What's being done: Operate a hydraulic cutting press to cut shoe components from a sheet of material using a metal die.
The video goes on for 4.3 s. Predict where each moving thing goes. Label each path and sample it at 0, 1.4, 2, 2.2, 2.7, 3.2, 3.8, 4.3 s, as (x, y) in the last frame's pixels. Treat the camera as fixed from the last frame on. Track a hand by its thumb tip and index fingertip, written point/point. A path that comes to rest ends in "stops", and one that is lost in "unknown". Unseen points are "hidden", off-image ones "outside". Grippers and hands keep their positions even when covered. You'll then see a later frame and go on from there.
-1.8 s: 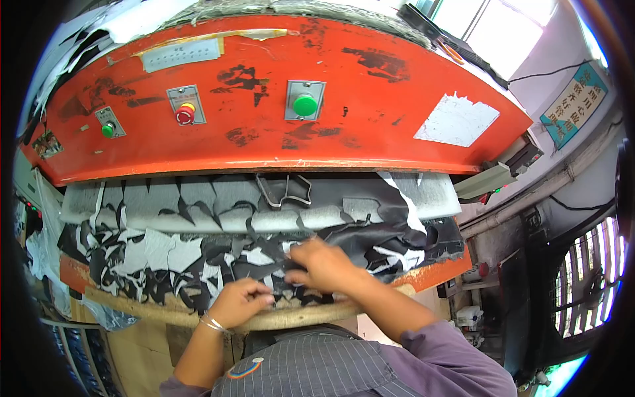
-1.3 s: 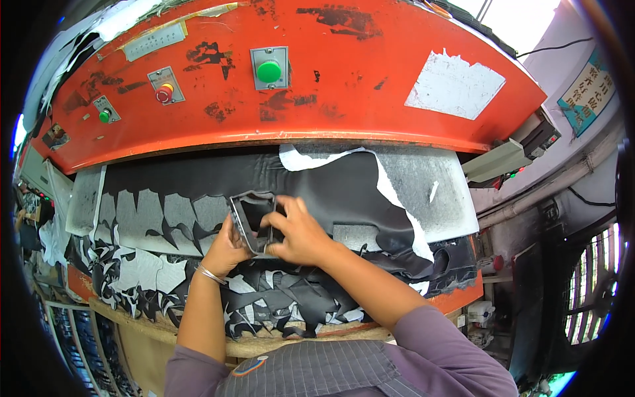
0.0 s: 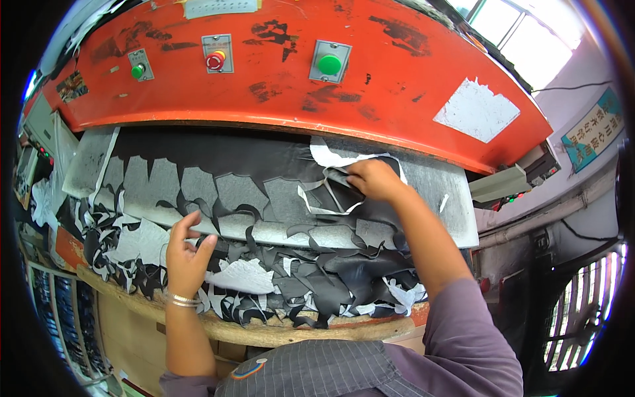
metal cutting die: (332, 194) (339, 188) (342, 191) (342, 191) hidden hidden (336, 182) (329, 214)
sliding press table with cutting board: (258, 241) (258, 241) (258, 241) (258, 241) (258, 241) (263, 230) (280, 238) (280, 238)
left hand: (218, 239)/(199, 211) (299, 201)/(302, 168) (302, 203)/(305, 172) (294, 202)/(294, 173) (78, 126)/(86, 136) (273, 338)/(269, 331) (295, 219)/(291, 194) (342, 232)/(341, 195)
right hand: (349, 180)/(351, 179) (363, 219)/(366, 179) (363, 220)/(366, 182) (365, 218)/(375, 177) (311, 145)/(343, 133) (302, 341)/(302, 322) (320, 222)/(340, 189) (340, 240)/(340, 217)

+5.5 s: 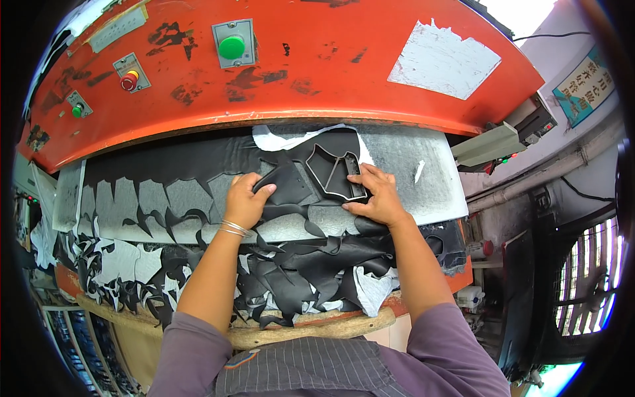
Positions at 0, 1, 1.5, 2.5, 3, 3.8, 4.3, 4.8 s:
metal cutting die: (335, 174) hidden hidden (324, 159) (372, 236) (343, 290) stops
white-backed cut piece: (241, 281) (241, 281) (241, 281) (241, 281) (241, 281) (241, 281) (241, 281) (237, 293)
black cut piece: (285, 184) (170, 266) (170, 266) (170, 266) (170, 266) (170, 266) (170, 266) hidden
black cut piece: hidden hidden hidden hidden (341, 196) (220, 196) (199, 262) (95, 279)
left hand: (274, 190)/(263, 187) (52, 170)/(47, 174) (139, 280)/(129, 271) (258, 225)/(259, 216) (344, 213)/(335, 181) (206, 212)/(197, 189) (199, 275)/(186, 260) (93, 280)/(90, 278)
right hand: (348, 211)/(351, 179) (199, 154)/(230, 118) (241, 325)/(249, 304) (307, 193)/(328, 147) (366, 262)/(385, 226) (366, 228)/(372, 203) (272, 315)/(265, 283) (230, 321)/(231, 291)

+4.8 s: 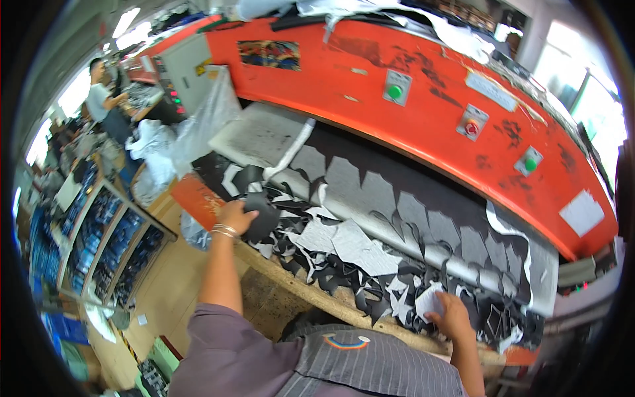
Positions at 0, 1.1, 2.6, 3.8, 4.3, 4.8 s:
white-backed cut piece: (429, 301) (376, 257) (331, 216) hidden hidden hidden
black cut piece: (260, 216) (239, 186) (233, 167) (263, 313) outside outside
white-backed cut piece: (377, 258) (377, 258) (321, 234) hidden hidden hidden
white-backed cut piece: (349, 241) (349, 241) (313, 219) hidden hidden hidden
left hand: (260, 216)/(247, 211) (239, 181)/(235, 173) (233, 169)/(224, 162) (268, 299)/(263, 284) outside (242, 299)/(236, 297)
right hand: (425, 318)/(439, 294) (380, 260)/(392, 245) (332, 219)/(344, 217) (504, 268)/(507, 246) unknown

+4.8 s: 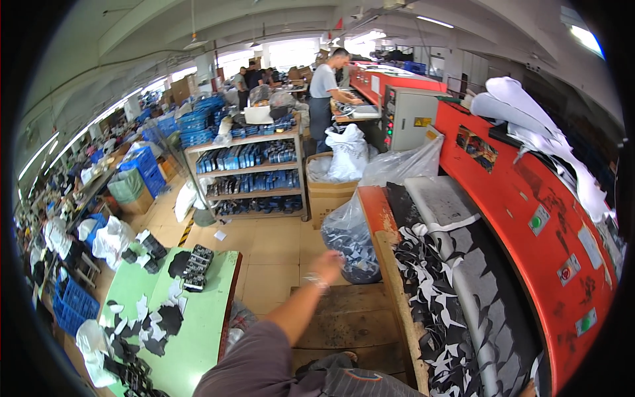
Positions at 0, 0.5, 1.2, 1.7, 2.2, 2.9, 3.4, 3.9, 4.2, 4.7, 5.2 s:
metal cutting die: outside outside outside outside outside outside outside (465, 367) (462, 370) (458, 374) (472, 257)
black leather sheet: (501, 293) (494, 296) (498, 300) (491, 306) (489, 302) stops
left hand: (344, 259)/(339, 256) (420, 313)/(428, 298) (439, 250)/(438, 249) (470, 240)/(460, 233) (460, 233)/(449, 226) (451, 326)/(460, 329) (444, 331)/(458, 325) (431, 327)/(435, 332) (529, 287)/(518, 306) (480, 262)/(487, 255) (449, 241)/(455, 238)
right hand: (526, 384)/(530, 382) (513, 388)/(517, 381) (511, 395)/(527, 382) (457, 313)/(476, 311) (435, 325)/(448, 325) outside outside (463, 377)/(472, 369) (464, 363)/(466, 354) (465, 369)/(469, 369) (481, 257)/(481, 265)

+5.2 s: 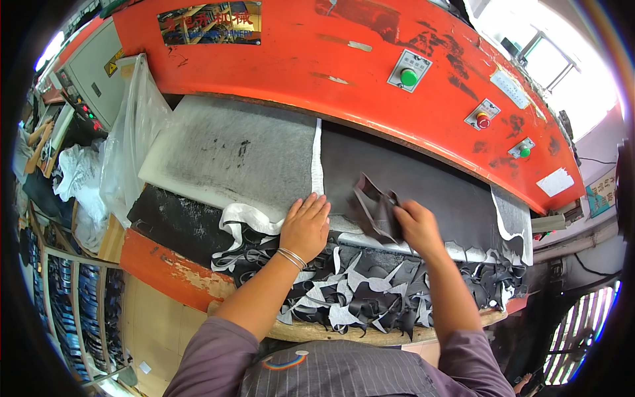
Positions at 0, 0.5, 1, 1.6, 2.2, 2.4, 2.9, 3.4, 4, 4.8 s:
metal cutting die: (378, 209) (345, 189) (346, 187) (347, 185) (341, 182) (347, 186) (345, 186) (345, 187) hidden hidden
sliding press table with cutting board: (362, 248) (362, 248) (362, 248) (362, 248) (362, 248) (362, 248) (362, 248) (362, 248) (362, 248) (330, 215)
left hand: (327, 221)/(327, 204) (322, 221)/(319, 202) (324, 217)/(322, 201) (322, 215)/(322, 199) (313, 207)/(313, 194) (319, 211)/(318, 198) (320, 215)/(321, 202) (319, 215)/(315, 197) (447, 175)/(421, 184) (363, 352)/(348, 347)
right hand: (397, 209)/(401, 214) (358, 194)/(375, 181) (349, 221)/(363, 194) (360, 217)/(379, 182) (367, 251)/(378, 227) (347, 221)/(362, 187) (344, 218)/(359, 187) (348, 229)/(374, 180) (556, 202)/(563, 205) (403, 359)/(404, 341)

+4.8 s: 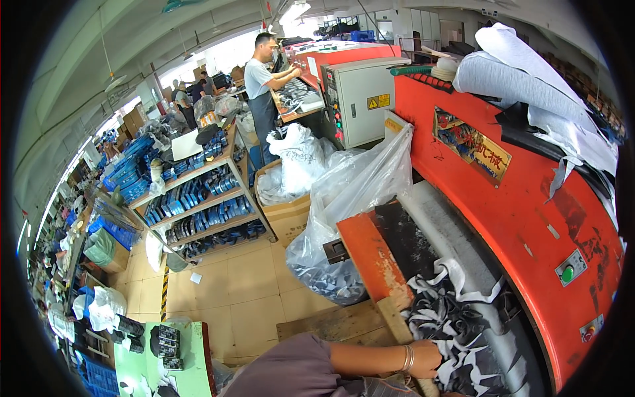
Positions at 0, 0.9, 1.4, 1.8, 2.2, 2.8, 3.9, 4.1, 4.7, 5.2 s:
metal cutting die: hidden (490, 292) (519, 301) (517, 301) (514, 309) (512, 308) (512, 312) (513, 312) (511, 303) (513, 303)
sliding press table with cutting board: (466, 308) (474, 334) stops
black cut piece: hidden (472, 303) (426, 301) stops
left hand: (432, 374)/(424, 366) (471, 309)/(487, 285) (471, 285)/(475, 265) (494, 301)/(502, 293) (493, 304)/(502, 292) (492, 304)/(508, 285) (494, 300)/(507, 286) (493, 302)/(506, 285) (489, 305)/(501, 293) (490, 306)/(502, 291)
right hand: outside/(451, 394) (480, 301)/(498, 288) (508, 308)/(521, 304) (509, 315)/(526, 304) (519, 295)/(516, 293) (509, 324)/(525, 316) (521, 303)/(524, 300) (522, 314)/(522, 316) (511, 309)/(525, 309) (505, 313)/(525, 310)

